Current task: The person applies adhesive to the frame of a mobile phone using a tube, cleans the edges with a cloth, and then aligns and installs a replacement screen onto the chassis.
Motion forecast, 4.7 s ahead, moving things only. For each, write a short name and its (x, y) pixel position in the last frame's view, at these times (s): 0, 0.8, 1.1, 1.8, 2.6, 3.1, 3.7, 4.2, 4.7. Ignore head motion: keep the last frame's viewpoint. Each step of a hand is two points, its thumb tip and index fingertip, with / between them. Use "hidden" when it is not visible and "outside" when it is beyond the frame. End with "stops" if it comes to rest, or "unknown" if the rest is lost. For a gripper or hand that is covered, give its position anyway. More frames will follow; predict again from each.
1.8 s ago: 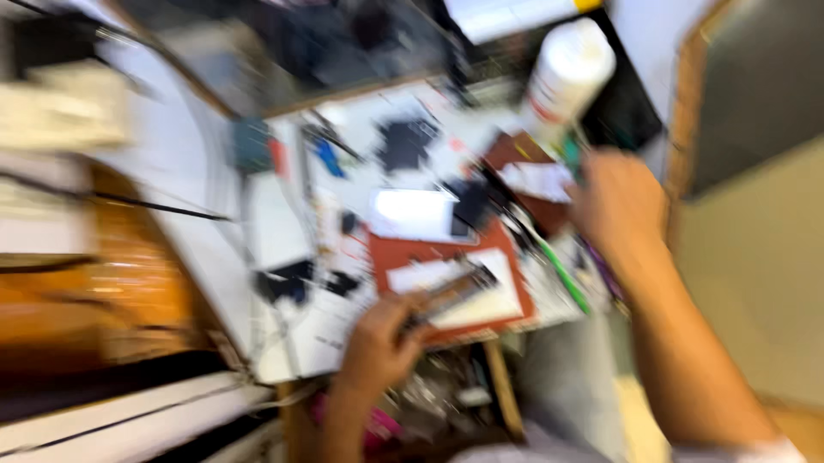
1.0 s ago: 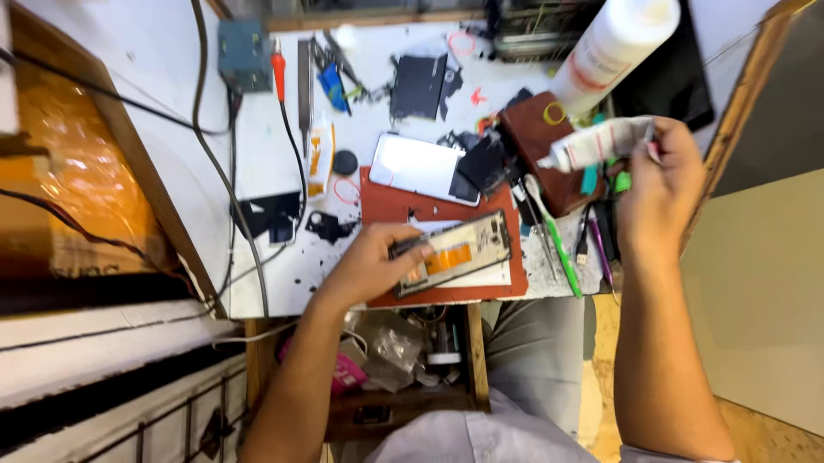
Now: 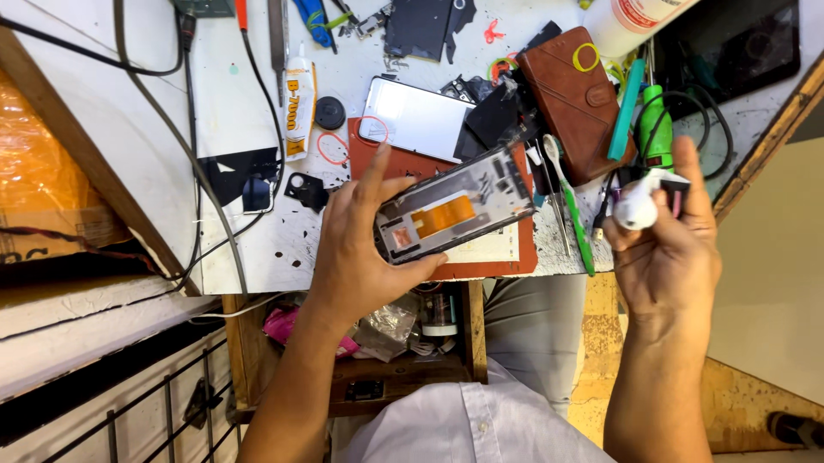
phone chassis with orange strip: (455, 206) (455, 231) (452, 225) (446, 229) stops
white glue tube with colorful black label: (646, 201) (537, 214) (511, 214) (464, 264) (475, 266) (571, 238) (470, 210) (427, 210) (427, 212)
left hand: (443, 260)/(386, 147) (443, 280)/(412, 180) (425, 253)/(407, 212) (423, 252)/(426, 245) (392, 257)/(408, 263) (341, 232)/(342, 216) (297, 223)/(310, 228) (287, 228)/(285, 265) (282, 230)/(290, 242)
right hand: (656, 195)/(680, 148) (543, 222)/(543, 203) (508, 226)/(512, 204) (452, 279)/(483, 270) (468, 278)/(485, 270) (568, 247)/(584, 249) (465, 221)/(472, 196) (416, 218)/(421, 194) (415, 221)/(423, 194)

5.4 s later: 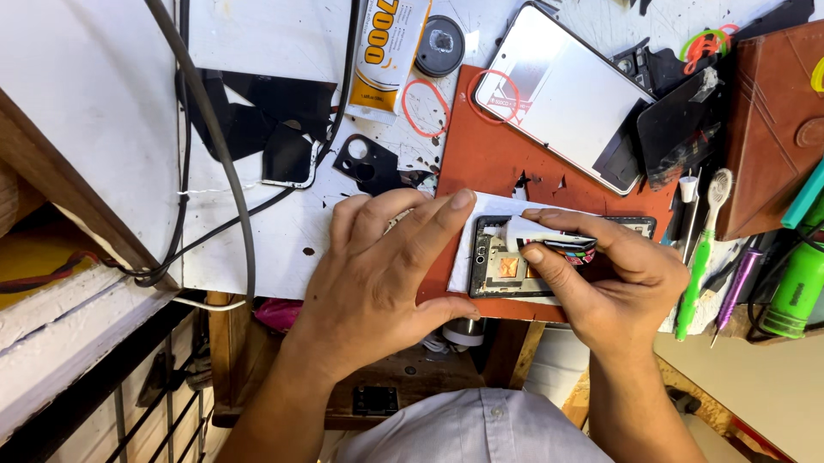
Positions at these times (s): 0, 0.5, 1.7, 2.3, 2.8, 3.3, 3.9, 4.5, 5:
white glue tube with colorful black label: (550, 239) (551, 239) (553, 239) (555, 236) (560, 236) (567, 236) (564, 236) (566, 238) (572, 238)
left hand: (476, 321)/(458, 195) (476, 315)/(457, 196) (475, 314)/(462, 199) (479, 345)/(497, 262) (497, 357)/(520, 274) (500, 352)/(518, 263) (501, 346)/(515, 262) stops
right hand: (531, 244)/(553, 212) (531, 244)/(552, 212) (537, 242)/(558, 214) (540, 240)/(561, 213) (543, 238)/(564, 214) (550, 235)/(570, 214) (548, 237)/(569, 213) (552, 238)/(573, 220) (557, 236)/(576, 217)

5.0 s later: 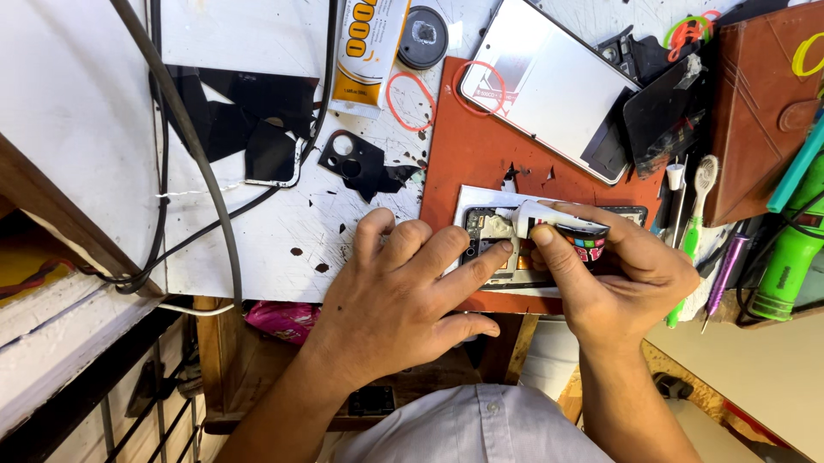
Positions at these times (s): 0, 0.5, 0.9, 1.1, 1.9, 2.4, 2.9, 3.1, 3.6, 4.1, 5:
white glue tube with colorful black label: (560, 226) (555, 227) (562, 227) (566, 227) (585, 228) (607, 228) (636, 229) (651, 231) (655, 234) (665, 234) (717, 238)
left hand: (493, 335)/(503, 253) (491, 335)/(501, 253) (493, 335)/(503, 253) (494, 334)/(504, 252) (486, 331)/(503, 251) (489, 309)/(504, 249) stops
right hand: (545, 225)/(564, 205) (539, 227)/(559, 204) (549, 227)/(568, 208) (552, 227)/(570, 211) (571, 223)/(586, 206) (591, 224)/(606, 211) (619, 222)/(632, 213) (633, 222)/(650, 211) (641, 229)/(658, 217) (649, 228)/(669, 216) (704, 226)/(721, 221)

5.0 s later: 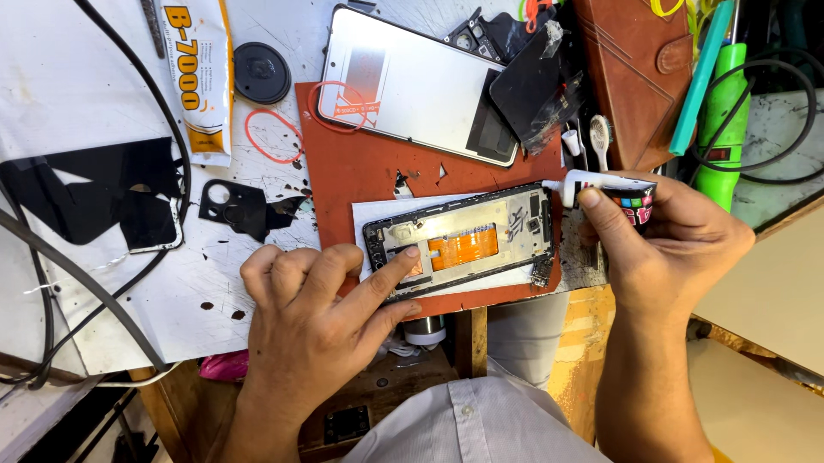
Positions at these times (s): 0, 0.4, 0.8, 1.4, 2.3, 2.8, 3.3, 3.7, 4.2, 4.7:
white glue tube with colorful black label: (608, 194) (592, 199) (570, 201) (515, 212) (469, 221) (546, 200) (590, 193) (580, 197) (559, 199) (525, 209)
right hand: (593, 186)/(608, 177) (577, 190)/(591, 181) (555, 197)/(569, 179) (499, 211)/(510, 187) (456, 220)/(466, 195) (530, 198)/(542, 184) (574, 190)/(586, 184) (565, 192)/(577, 182) (545, 198)/(557, 184) (511, 207)/(520, 192)

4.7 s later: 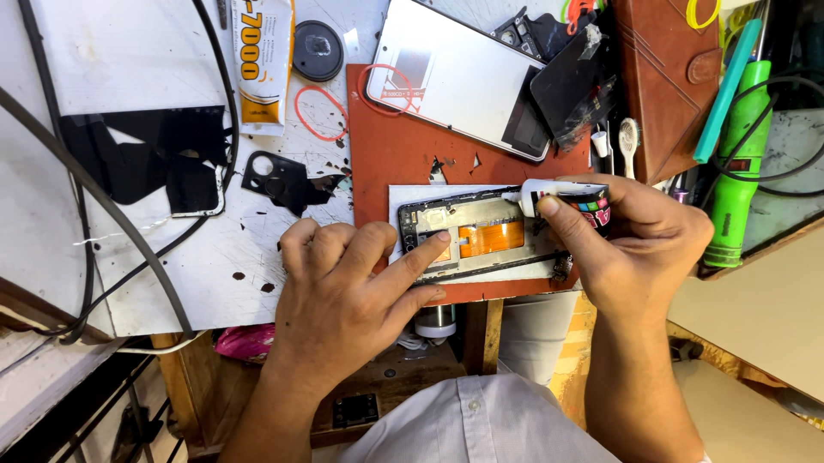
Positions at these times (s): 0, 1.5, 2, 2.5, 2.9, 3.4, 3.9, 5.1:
white glue tube with colorful black label: (565, 202) (476, 210) (479, 212) (473, 228) (472, 237) (466, 251) (465, 258) (478, 268)
left hand: (436, 295)/(442, 241) (424, 289)/(433, 247) (415, 291)/(424, 265) (423, 302)/(393, 287) (422, 302)/(391, 280) (427, 299)/(383, 214) (427, 296)/(380, 210) (412, 285)/(381, 207)
right hand: (551, 200)/(562, 185) (461, 208)/(472, 186) (465, 211)/(476, 189) (458, 228)/(473, 200) (458, 237)/(467, 212) (452, 252)/(462, 223) (450, 259)/(460, 227) (461, 270)/(468, 243)

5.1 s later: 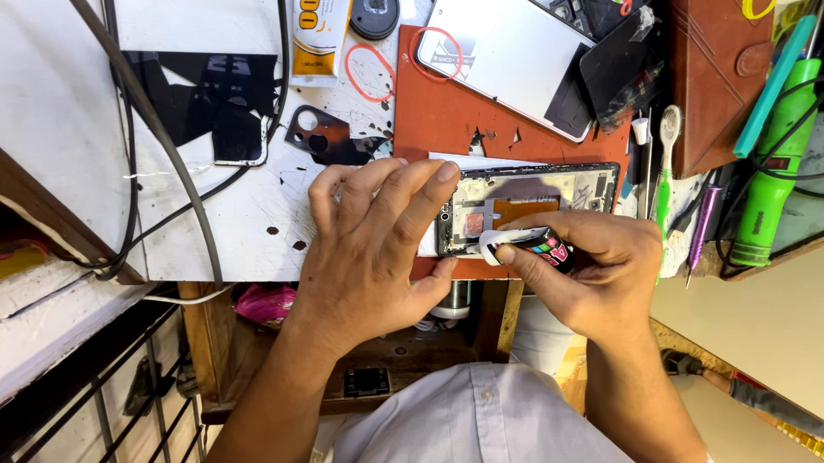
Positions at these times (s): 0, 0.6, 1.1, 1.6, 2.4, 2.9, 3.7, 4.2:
white glue tube with colorful black label: (524, 247) (550, 247) (575, 247) (608, 246) (652, 249) (664, 248) (592, 238) (550, 228)
left hand: (452, 260)/(445, 170) (452, 260)/(445, 169) (452, 259)/(442, 165) (452, 253)/(438, 161) (448, 253)/(437, 153) (448, 251)/(434, 151) (451, 258)/(431, 156) (446, 263)/(421, 156)
right hand: (505, 248)/(515, 221) (530, 248)/(543, 222) (557, 245)/(573, 219) (590, 243)/(607, 221) (633, 245)/(655, 226) (648, 243)/(669, 226) (573, 259)/(603, 212) (532, 241)/(555, 213)

